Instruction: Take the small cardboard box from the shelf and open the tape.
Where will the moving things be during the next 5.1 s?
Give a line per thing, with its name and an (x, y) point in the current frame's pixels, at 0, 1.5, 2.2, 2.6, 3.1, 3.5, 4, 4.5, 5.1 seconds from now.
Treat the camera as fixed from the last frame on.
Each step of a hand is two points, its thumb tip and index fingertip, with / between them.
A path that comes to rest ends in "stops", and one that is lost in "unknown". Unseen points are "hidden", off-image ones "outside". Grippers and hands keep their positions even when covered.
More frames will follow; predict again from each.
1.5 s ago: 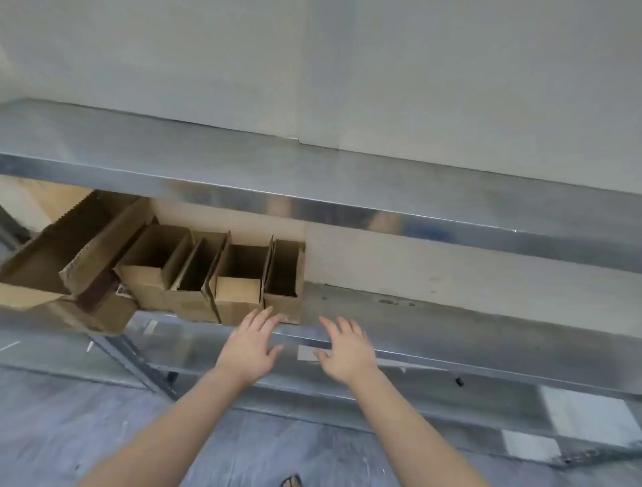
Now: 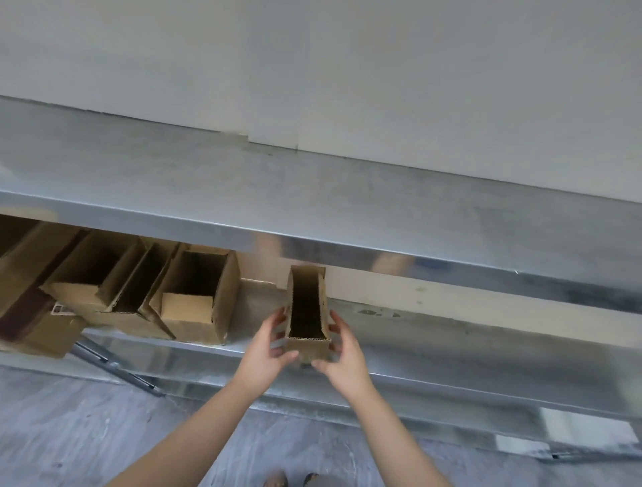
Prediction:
small cardboard box with white shipping label: (307, 313) (324, 322) (322, 322) (330, 328) (323, 334) (322, 333) (324, 334) stops
left hand: (299, 353)/(286, 310) (302, 326)/(289, 302) (304, 340)/(289, 292) (310, 332)/(302, 294) (300, 342)/(294, 306) (300, 340)/(294, 304) (301, 340)/(295, 303) (307, 338)/(296, 301) (309, 338)/(299, 303)
right hand: (309, 362)/(327, 314) (318, 353)/(342, 314) (336, 345)/(356, 311) (347, 342)/(363, 316) (340, 343)/(354, 325) (356, 360)/(359, 357) (354, 358)/(358, 356) (359, 357)/(362, 359) (352, 361)/(367, 344)

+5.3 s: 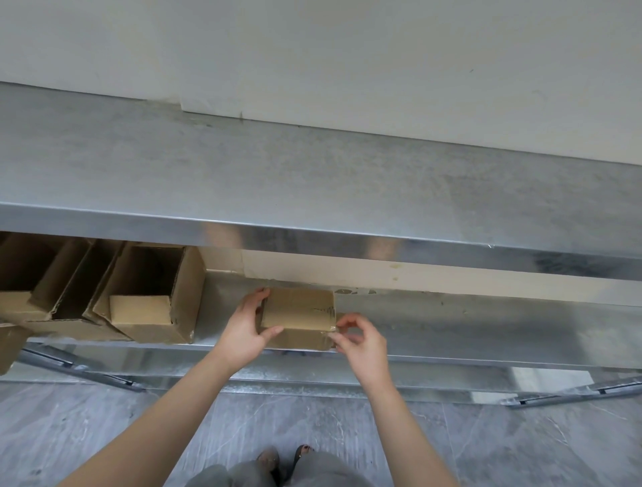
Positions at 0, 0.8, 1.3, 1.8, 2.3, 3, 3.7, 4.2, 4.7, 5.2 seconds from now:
left hand: (281, 326)/(267, 289) (281, 326)/(270, 290) (281, 325)/(271, 289) (287, 324)/(273, 285) (275, 340)/(266, 292) (274, 340)/(261, 296) (275, 339)/(263, 294) (276, 339)/(261, 294) (276, 338)/(260, 293) (275, 349)/(261, 294)
right hand: (331, 336)/(337, 328) (341, 317)/(339, 315) (341, 311)/(340, 315) (343, 309)/(340, 308) (332, 325)/(330, 323) (328, 314)/(326, 307) (329, 305)/(329, 307) (340, 312)/(341, 303) (330, 307)/(330, 308) (332, 313)/(331, 309)

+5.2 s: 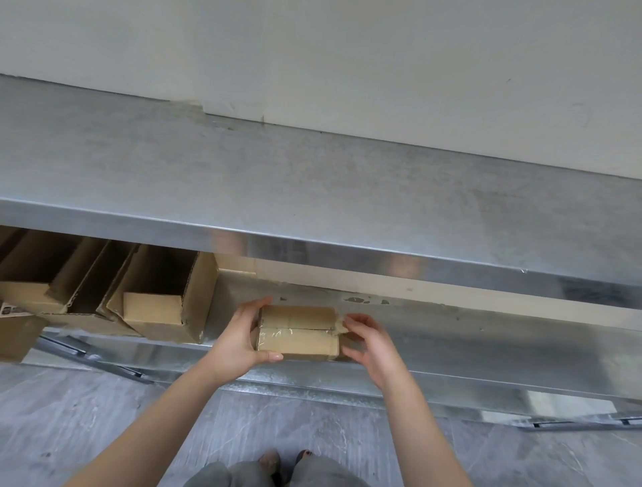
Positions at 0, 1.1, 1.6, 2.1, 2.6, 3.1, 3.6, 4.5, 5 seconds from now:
small cardboard box with white shipping label: (298, 331) (302, 340) (303, 334) (301, 333) (303, 331) (306, 329) (305, 330) (305, 324) (311, 332)
left hand: (284, 356)/(272, 299) (288, 360)/(276, 307) (288, 353)/(278, 302) (289, 350)/(281, 303) (286, 349)/(282, 295) (293, 335)/(296, 305) (319, 349)/(302, 300) (283, 342)/(270, 321) (271, 314)/(274, 311)
right hand: (343, 323)/(343, 318) (341, 324)/(339, 322) (340, 336)/(341, 339) (337, 327)/(337, 323) (336, 366)/(346, 310) (321, 367)/(335, 310) (324, 351)/(332, 315) (318, 348)/(340, 296) (329, 366)/(345, 314)

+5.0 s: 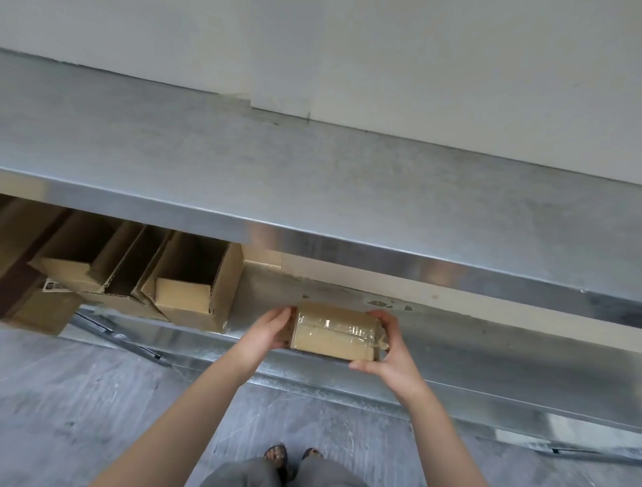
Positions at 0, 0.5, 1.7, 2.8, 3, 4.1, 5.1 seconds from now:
small cardboard box with white shipping label: (334, 332) (335, 340) (335, 350) (328, 349) (328, 347) (332, 348) (332, 339)
left hand: (296, 310)/(298, 308) (304, 319)/(306, 309) (304, 325)/(298, 321) (314, 361)/(310, 318) (317, 352)/(309, 315) (319, 353)/(312, 320) (325, 359)/(306, 308)
right hand: (350, 368)/(368, 317) (344, 379)/(365, 321) (343, 382)/(362, 332) (368, 339)/(363, 345) (369, 340)/(366, 342) (371, 328)/(371, 334) (360, 347)/(365, 347)

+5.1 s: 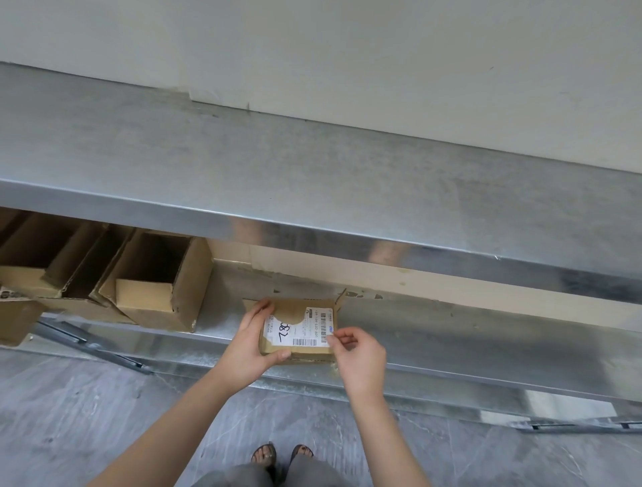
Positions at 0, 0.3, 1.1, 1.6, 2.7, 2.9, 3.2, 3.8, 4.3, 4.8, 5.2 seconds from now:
small cardboard box with white shipping label: (299, 329) (299, 329) (301, 329) (300, 329) (299, 329) (301, 327) (301, 324) (300, 313) (303, 318) (305, 312) (303, 310)
left hand: (292, 349)/(273, 301) (292, 350)/(273, 301) (294, 351)/(276, 301) (293, 348)/(276, 301) (292, 347)/(275, 297) (291, 343)/(276, 295) (290, 336)/(279, 291) (278, 320)/(267, 287) (283, 344)/(273, 285) (290, 326)/(285, 279) (289, 323)/(285, 278)
right hand: (328, 336)/(332, 335) (333, 334)/(338, 339) (340, 342)/(336, 345) (324, 336)/(330, 326) (327, 349)/(334, 348) (342, 349)/(345, 351) (344, 358)/(349, 351) (335, 332)/(339, 315) (350, 316)/(356, 311) (343, 329)/(346, 310) (339, 311)/(340, 304)

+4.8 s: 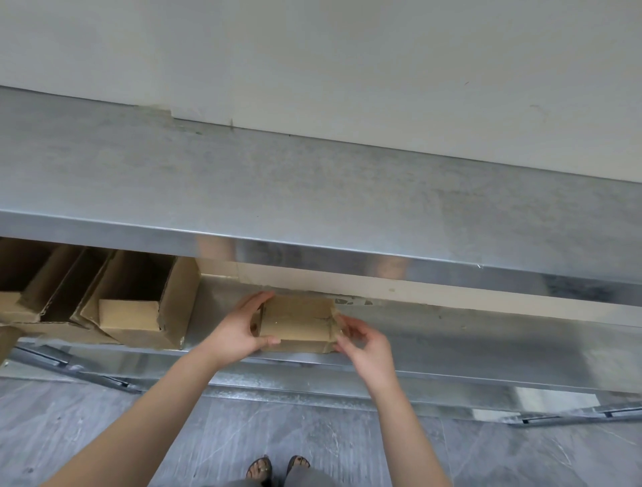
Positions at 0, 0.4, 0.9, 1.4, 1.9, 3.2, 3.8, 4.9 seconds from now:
left hand: (281, 338)/(275, 290) (280, 335)/(274, 289) (285, 335)/(283, 292) (336, 311)/(337, 302) (300, 307)/(291, 308) (264, 309)/(266, 312) (289, 326)/(289, 301) (262, 315)/(259, 316)
right hand: (334, 338)/(337, 319) (330, 320)/(331, 313) (314, 340)/(329, 299) (312, 339)/(324, 293) (313, 335)/(323, 292) (314, 333)/(315, 291) (312, 332)/(315, 290) (307, 336)/(316, 292)

